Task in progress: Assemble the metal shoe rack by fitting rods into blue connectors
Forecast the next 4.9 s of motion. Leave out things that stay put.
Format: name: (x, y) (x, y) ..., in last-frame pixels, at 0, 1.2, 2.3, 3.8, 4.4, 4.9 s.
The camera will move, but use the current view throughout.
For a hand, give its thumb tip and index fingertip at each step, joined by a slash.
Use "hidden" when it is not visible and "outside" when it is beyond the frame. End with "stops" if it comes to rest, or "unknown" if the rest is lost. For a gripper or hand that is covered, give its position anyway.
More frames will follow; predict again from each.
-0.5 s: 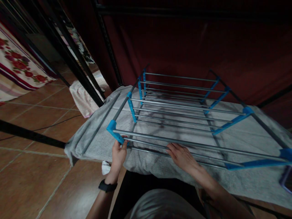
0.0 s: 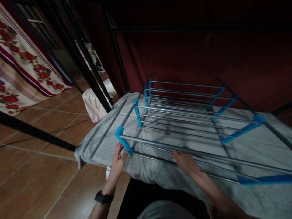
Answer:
metal shoe rack with blue connectors: (180, 123) (179, 117) (179, 122) stops
metal rod: (109, 127) hidden (158, 164) (164, 157) stops
metal rod: (182, 155) (175, 155) (181, 159) (180, 162) stops
right hand: (174, 156)/(172, 154) (172, 158)/(170, 155) (178, 163)/(174, 162) (175, 163)/(175, 164) (175, 163)/(175, 162) (178, 164)/(176, 161)

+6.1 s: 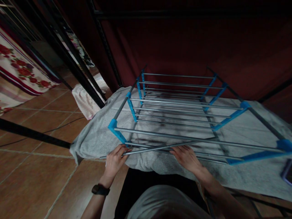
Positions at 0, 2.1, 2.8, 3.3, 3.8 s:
metal shoe rack with blue connectors: (172, 114) (177, 109) (180, 110) (181, 110) (177, 113)
metal rod: (159, 148) hidden hidden (170, 148) (168, 148)
metal rod: (176, 151) (176, 149) (183, 147) (183, 146) (181, 147)
right hand: (172, 151)/(171, 150) (177, 156)/(175, 152) (192, 151)/(189, 149) (193, 151)/(190, 147) (189, 155)/(183, 146)

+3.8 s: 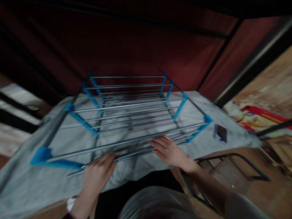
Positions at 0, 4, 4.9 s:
metal rod: (137, 153) (150, 155) (146, 154)
metal rod: (146, 148) (150, 140) (147, 139)
right hand: (154, 152)/(149, 145) (84, 163)/(74, 165) (166, 148)/(161, 146)

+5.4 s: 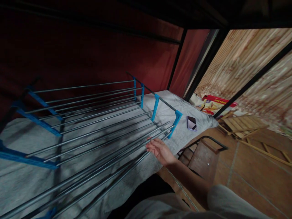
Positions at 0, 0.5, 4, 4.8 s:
metal shoe rack with blue connectors: (109, 125) (109, 125) (109, 125) (111, 117)
metal rod: (121, 156) hidden (130, 150) (130, 150)
metal rod: hidden hidden (46, 162) (96, 123)
right hand: (151, 141)/(149, 140) (151, 141)/(149, 142) (160, 109)/(158, 107) (157, 99)/(154, 98)

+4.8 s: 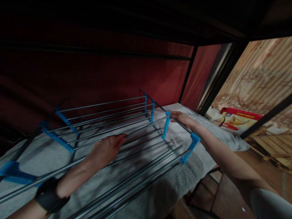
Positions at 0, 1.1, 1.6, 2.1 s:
metal rod: (105, 145) (108, 147) (106, 147) (115, 143)
left hand: (123, 138)/(126, 137) (125, 139)/(128, 137) (125, 137)/(127, 136) (128, 143)/(129, 138)

